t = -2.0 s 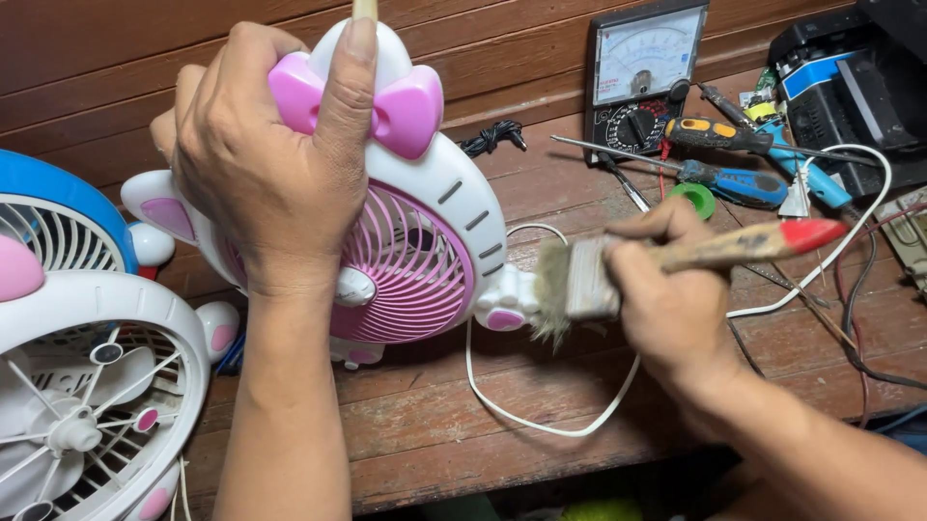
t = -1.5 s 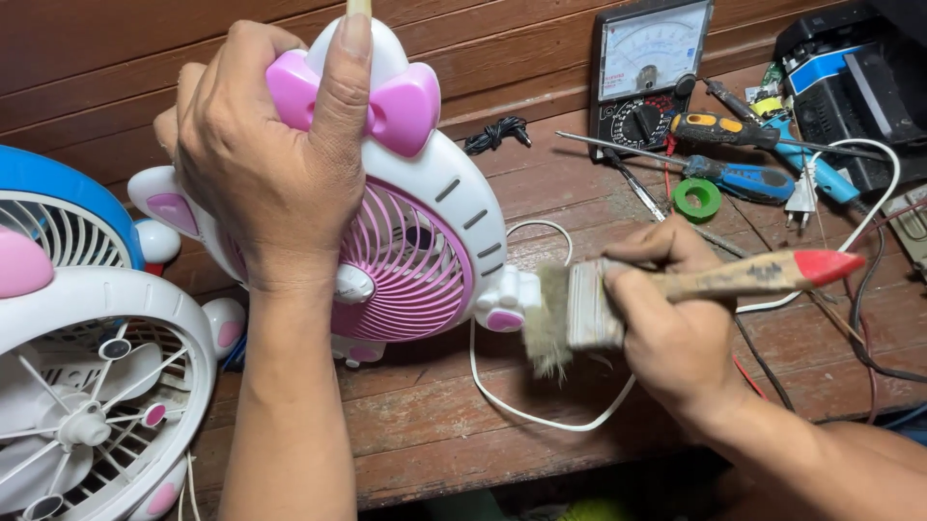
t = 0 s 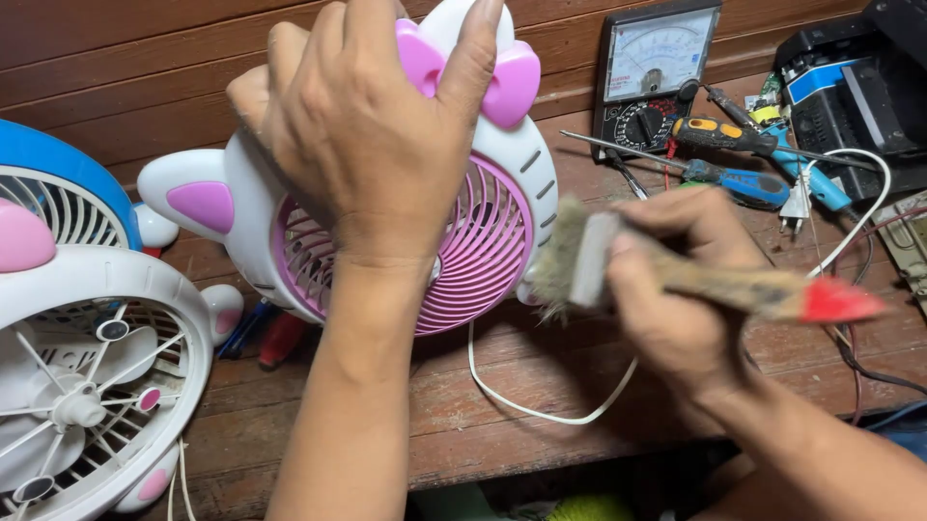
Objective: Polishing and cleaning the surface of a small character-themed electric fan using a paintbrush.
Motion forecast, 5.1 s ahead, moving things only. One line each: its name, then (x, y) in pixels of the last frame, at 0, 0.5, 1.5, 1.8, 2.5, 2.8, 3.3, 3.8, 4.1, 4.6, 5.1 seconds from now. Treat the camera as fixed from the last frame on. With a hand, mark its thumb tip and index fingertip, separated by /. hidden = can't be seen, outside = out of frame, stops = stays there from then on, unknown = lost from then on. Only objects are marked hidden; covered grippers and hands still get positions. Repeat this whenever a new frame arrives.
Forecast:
white cat-shaped fan with pink grille: (394, 203) (401, 201) (415, 196) (420, 201) (419, 200) (417, 201) (398, 201) (404, 201) (402, 202) (403, 193) (412, 197)
wooden paintbrush with red tip: (681, 278) (648, 300) (653, 258) (647, 268) (664, 241) (641, 306) (687, 262) (639, 287) (635, 272) (627, 282) (626, 284)
left hand: (492, 4)/(398, 51) outside/(438, 27) (578, 2)/(487, 35) (579, 4)/(489, 35) (581, 2)/(490, 39) (577, 1)/(487, 42) outside/(446, 36) outside/(460, 30) outside/(470, 34) outside/(474, 35) outside/(447, 59)
right hand: (624, 240)/(639, 227) (604, 248)/(608, 244) (597, 255)/(597, 259) (594, 252)/(597, 260) (605, 239)/(606, 242) (592, 296)/(594, 298) (620, 236)/(620, 234) (586, 255)/(585, 257) (582, 254)/(585, 262) (583, 256)/(587, 261) (589, 262)/(594, 265)

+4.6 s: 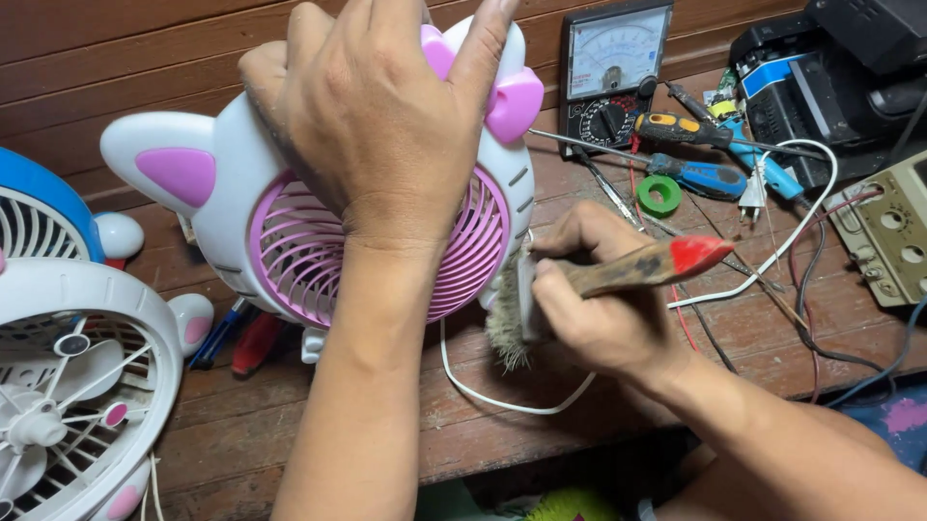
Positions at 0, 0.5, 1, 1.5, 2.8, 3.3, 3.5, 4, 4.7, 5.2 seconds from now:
white cat-shaped fan with pink grille: (369, 200) (378, 204) (386, 198) (382, 204) (340, 195) (335, 188) (335, 187) (330, 189) stops
wooden paintbrush with red tip: (597, 281) (596, 282) (630, 248) (623, 261) (592, 324) (600, 313) (673, 260) (658, 271) (663, 287) (685, 260)
left hand: outside/(433, 43) outside/(408, 66) outside/(407, 68) outside/(415, 61) outside/(306, 9) outside/(285, 6) outside/(288, 7) outside/(283, 2) outside/(272, 18) outside/(271, 13)
right hand: (553, 256)/(557, 261) (559, 262)/(564, 265) (575, 240)/(573, 242) (574, 239)/(575, 241) (527, 303)/(527, 268) (540, 276)/(535, 249) (595, 224)/(606, 190) (580, 232)/(612, 202) (585, 272)/(582, 244) (608, 250)/(603, 221)

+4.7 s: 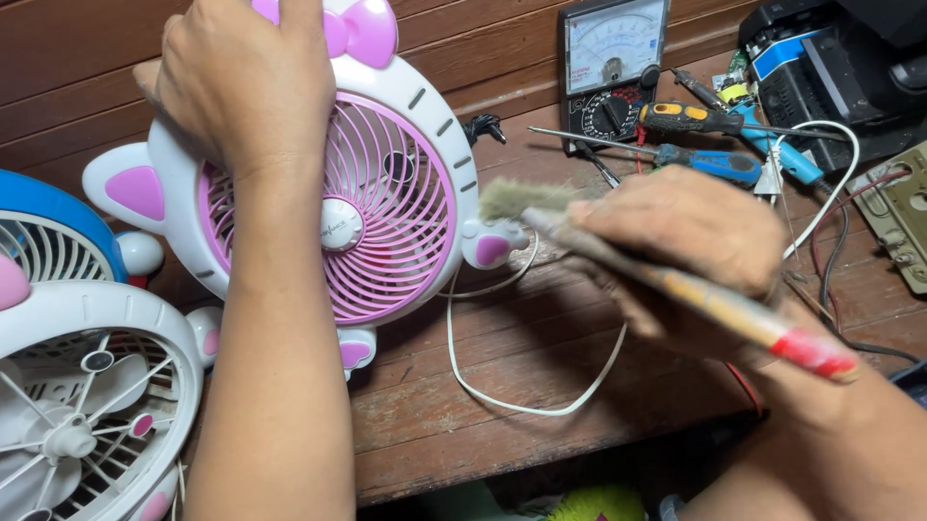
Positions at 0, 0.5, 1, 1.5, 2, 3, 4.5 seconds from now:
white cat-shaped fan with pink grille: (322, 191) (322, 193) (320, 197) (317, 204) (316, 238) (345, 223) (300, 214)
wooden paintbrush with red tip: (652, 275) (674, 246) (655, 243) (693, 192) (608, 233) (659, 159) (605, 194)
left hand: outside/(259, 26) outside/(257, 21) outside/(263, 29) outside/(277, 30) (293, 20)/(275, 105) (386, 7)/(334, 95) outside/(217, 87)
right hand: (572, 262)/(569, 234) (594, 239)/(590, 210) (594, 245)/(581, 224) (603, 216)/(607, 194) (571, 231)/(561, 228) (601, 152)/(604, 156) (571, 161)/(598, 206)

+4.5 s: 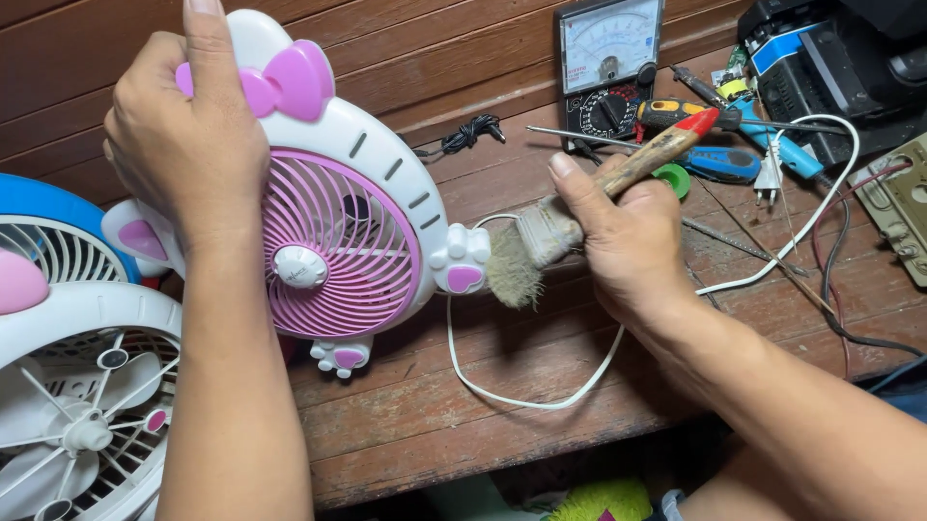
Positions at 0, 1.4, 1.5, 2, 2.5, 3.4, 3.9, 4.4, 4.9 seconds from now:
white cat-shaped fan with pink grille: (297, 220) (290, 224) (287, 228) (337, 216) (349, 200) (299, 231) (291, 204) (294, 194) (295, 191)
wooden paintbrush with red tip: (594, 195) (628, 138) (586, 170) (556, 206) (544, 213) (549, 185) (658, 214) (628, 193) (626, 192)
left hand: (199, 1)/(215, 100) (155, 20)/(195, 131) (155, 26)/(202, 119) (274, 30)/(241, 56) (353, 46)/(259, 25) (181, 225)/(152, 208) (174, 219)/(162, 217) stops
right hand: (560, 164)/(587, 207) (604, 87)/(600, 149) (560, 129)/(573, 179) (533, 226)/(508, 188) (510, 246)/(540, 237) (532, 207)/(531, 173) (654, 138)/(618, 216) (593, 187)/(595, 184) (626, 186)/(626, 165)

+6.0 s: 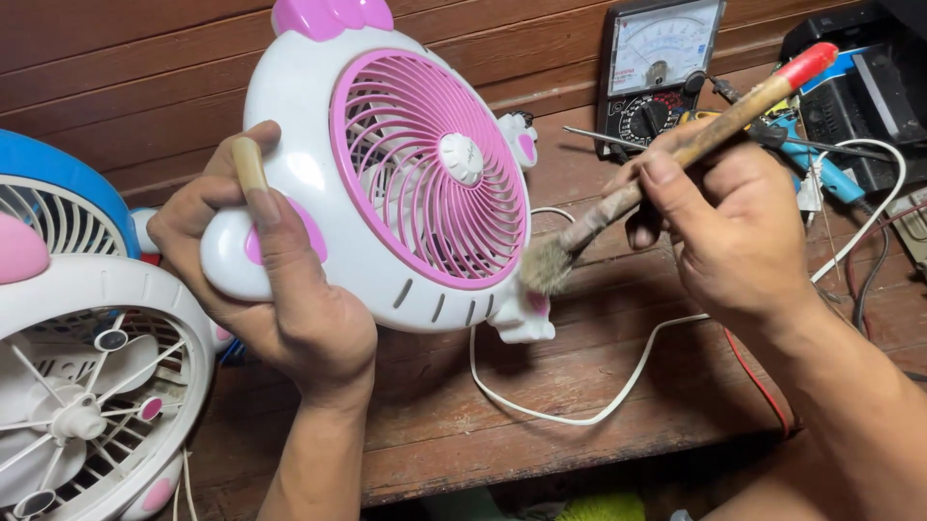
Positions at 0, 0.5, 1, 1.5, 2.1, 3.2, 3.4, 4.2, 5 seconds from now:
white cat-shaped fan with pink grille: (394, 177) (397, 174) (387, 175) (374, 186) (355, 185) (363, 182) (370, 184) (383, 177) (368, 198)
wooden paintbrush with red tip: (669, 166) (661, 187) (750, 224) (751, 202) (772, 192) (746, 202) (680, 245) (728, 209) (695, 235)
left hand: (258, 203)/(247, 199) (249, 199)/(238, 190) (248, 208)/(224, 182) (261, 227)/(248, 228) (215, 233)/(223, 237) (256, 248)/(246, 253) (266, 258)/(246, 256) (258, 242)/(252, 257) (241, 236)/(243, 209)
right hand: (646, 161)/(638, 176) (640, 178)/(632, 188) (727, 235)/(698, 202) (713, 205)/(733, 168) (748, 199)/(754, 167) (713, 209)/(719, 180) (650, 267)/(636, 237) (688, 224)/(682, 205) (635, 286)/(631, 257)

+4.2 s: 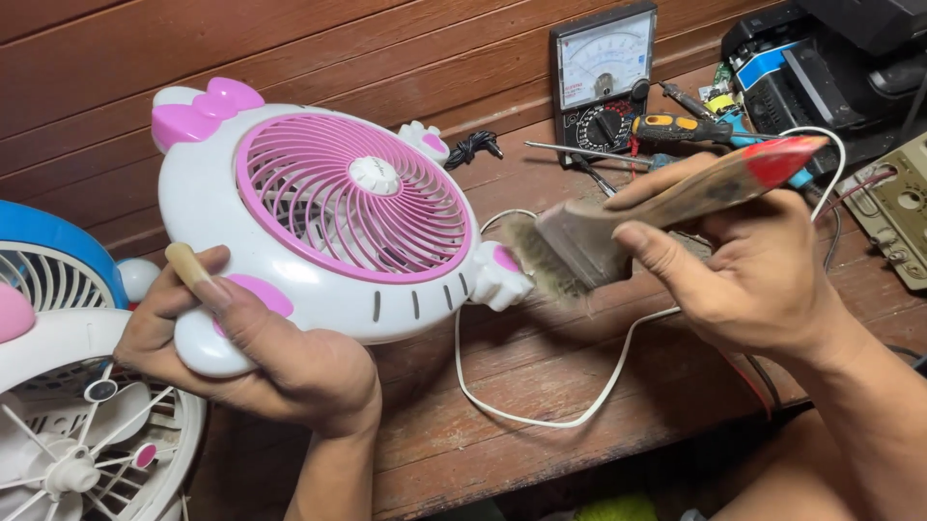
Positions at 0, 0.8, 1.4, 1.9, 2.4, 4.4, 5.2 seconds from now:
white cat-shaped fan with pink grille: (327, 214) (312, 235) (405, 206) (410, 207) (414, 205) hidden (400, 229)
wooden paintbrush with red tip: (659, 210) (634, 236) (601, 315) (594, 308) (612, 293) (576, 315) (631, 313)
left hand: (211, 286)/(208, 300) (192, 282)/(198, 256) (282, 130)/(293, 129) (298, 110)/(314, 110) (313, 100)/(317, 127) unknown
right hand: (625, 227)/(620, 210) (588, 289)/(583, 262) (553, 354)/(536, 320) (536, 330)/(523, 309) (568, 314)/(557, 292) (536, 350)/(531, 305) (581, 324)/(568, 303)

